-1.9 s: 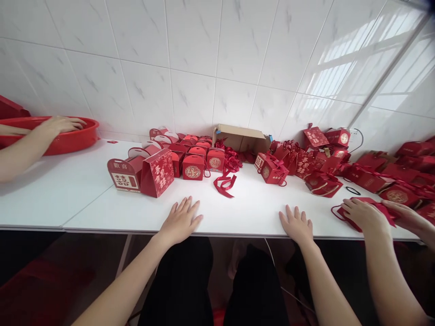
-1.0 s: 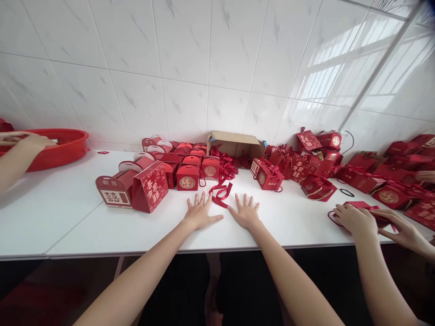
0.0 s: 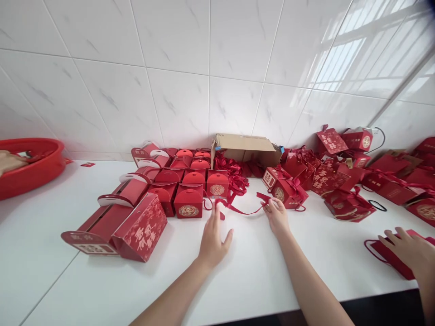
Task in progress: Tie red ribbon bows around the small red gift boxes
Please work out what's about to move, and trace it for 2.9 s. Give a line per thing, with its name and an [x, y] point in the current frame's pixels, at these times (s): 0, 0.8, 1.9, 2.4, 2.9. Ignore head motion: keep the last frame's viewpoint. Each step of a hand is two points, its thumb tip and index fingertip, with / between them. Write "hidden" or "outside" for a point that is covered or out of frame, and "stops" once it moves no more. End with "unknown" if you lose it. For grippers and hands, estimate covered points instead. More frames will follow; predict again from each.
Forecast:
small red gift box: [189, 201] [200, 205] [233, 266] [234, 274] [228, 267]
red satin ribbon: [241, 210] [242, 233] [278, 297] [279, 296] [279, 321]
left hand: [230, 230]/[220, 207] [205, 207]/[191, 189] [237, 257]/[239, 261] [233, 257]/[237, 253] [210, 265]/[204, 256]
right hand: [268, 199]/[267, 201] [376, 227]/[362, 206] [264, 263]/[253, 274] [258, 249]/[249, 252] [282, 254]/[274, 260]

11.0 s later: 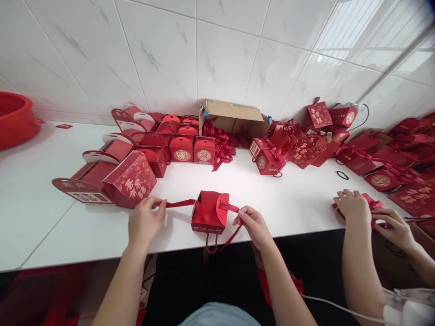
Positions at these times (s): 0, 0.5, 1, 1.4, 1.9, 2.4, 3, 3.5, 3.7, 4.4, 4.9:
red satin ribbon: [219, 206] [210, 207] [212, 207] [214, 206] [210, 206] [213, 199] [215, 192] [218, 156] [223, 165] [221, 167] [216, 205]
left hand: [166, 201]/[164, 205] [142, 209]/[138, 214] [193, 219]/[196, 214] [191, 219]/[192, 209] [162, 210]/[166, 203] [141, 189]/[140, 195] [196, 155]/[195, 151] [216, 161]/[223, 166] [228, 169]/[229, 174] [206, 163]/[206, 148] [149, 206]/[148, 202]
right hand: [240, 210]/[240, 217] [249, 213]/[253, 210] [228, 224]/[222, 215] [237, 216]/[232, 207] [251, 201]/[250, 201] [269, 191]/[265, 190] [252, 154]/[244, 153] [233, 151]/[228, 150] [230, 164]/[222, 162] [245, 168]/[235, 160] [275, 204]/[271, 203]

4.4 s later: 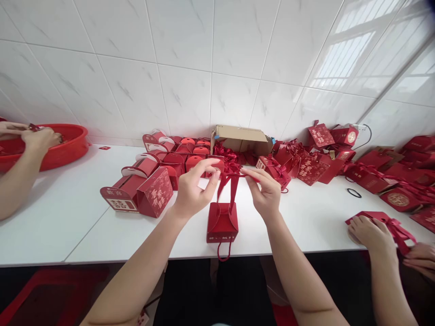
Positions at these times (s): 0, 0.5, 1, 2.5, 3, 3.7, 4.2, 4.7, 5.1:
red satin ribbon: [230, 177] [226, 215] [225, 214] [225, 215] [228, 214] [237, 215] [239, 221] [237, 216] [237, 212]
left hand: [219, 174]/[219, 164] [170, 211]/[169, 208] [217, 217]/[213, 210] [218, 215]/[211, 212] [224, 215]/[223, 208] [229, 212]/[234, 217] [227, 213]/[232, 215] [226, 210]/[228, 212] [229, 208]/[228, 209]
right hand: [248, 179]/[240, 173] [280, 216]/[277, 216] [239, 211]/[238, 207] [243, 222]/[243, 224] [245, 220]/[244, 224] [248, 216]/[247, 222] [254, 232]/[254, 227] [243, 216]/[242, 219] [243, 212]/[242, 213]

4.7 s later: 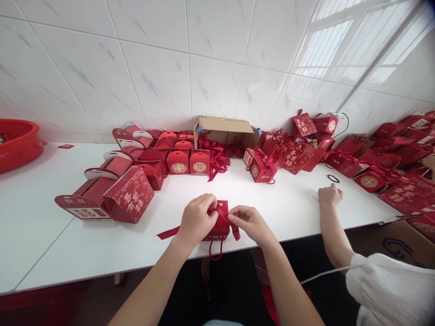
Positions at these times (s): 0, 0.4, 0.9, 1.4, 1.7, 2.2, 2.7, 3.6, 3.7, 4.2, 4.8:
red satin ribbon: [222, 216] [222, 212] [217, 207] [213, 208] [213, 208] [212, 210] [212, 210] [223, 197] [222, 195] [217, 205] [214, 208]
left hand: [210, 211]/[213, 213] [214, 208]/[212, 210] [211, 208]/[209, 208] [200, 207]/[196, 203] [206, 208]/[196, 219] [206, 210]/[199, 219] [207, 212]/[198, 219] [233, 182]/[237, 183] [226, 181]/[232, 179] [212, 205]/[212, 209] [210, 210]/[209, 214]
right hand: [229, 216]/[228, 218] [229, 212]/[228, 213] [219, 212]/[216, 204] [220, 210]/[216, 211] [223, 210]/[217, 213] [222, 209]/[219, 210] [220, 207]/[216, 210] [216, 210]/[214, 217] [217, 208]/[215, 217] [220, 206]/[220, 210] [217, 212]/[215, 209]

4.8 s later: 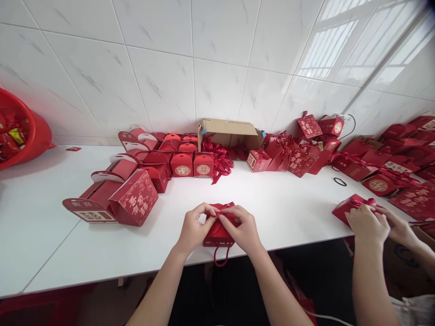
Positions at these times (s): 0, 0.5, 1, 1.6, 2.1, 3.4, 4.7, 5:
red satin ribbon: [219, 212] [221, 210] [222, 213] [218, 219] [220, 220] [217, 225] [219, 219] [220, 221]
left hand: [216, 214]/[214, 218] [216, 209]/[213, 207] [216, 213]/[218, 213] [214, 213]/[216, 216] [212, 214]/[216, 218] [210, 219]/[213, 220] [219, 212]/[208, 218] [220, 215]/[205, 218]
right hand: [223, 216]/[220, 213] [223, 213]/[218, 218] [230, 217]/[223, 215] [231, 215]/[230, 202] [231, 226]/[230, 205] [228, 226]/[211, 229] [228, 216]/[224, 212] [227, 214]/[227, 210]

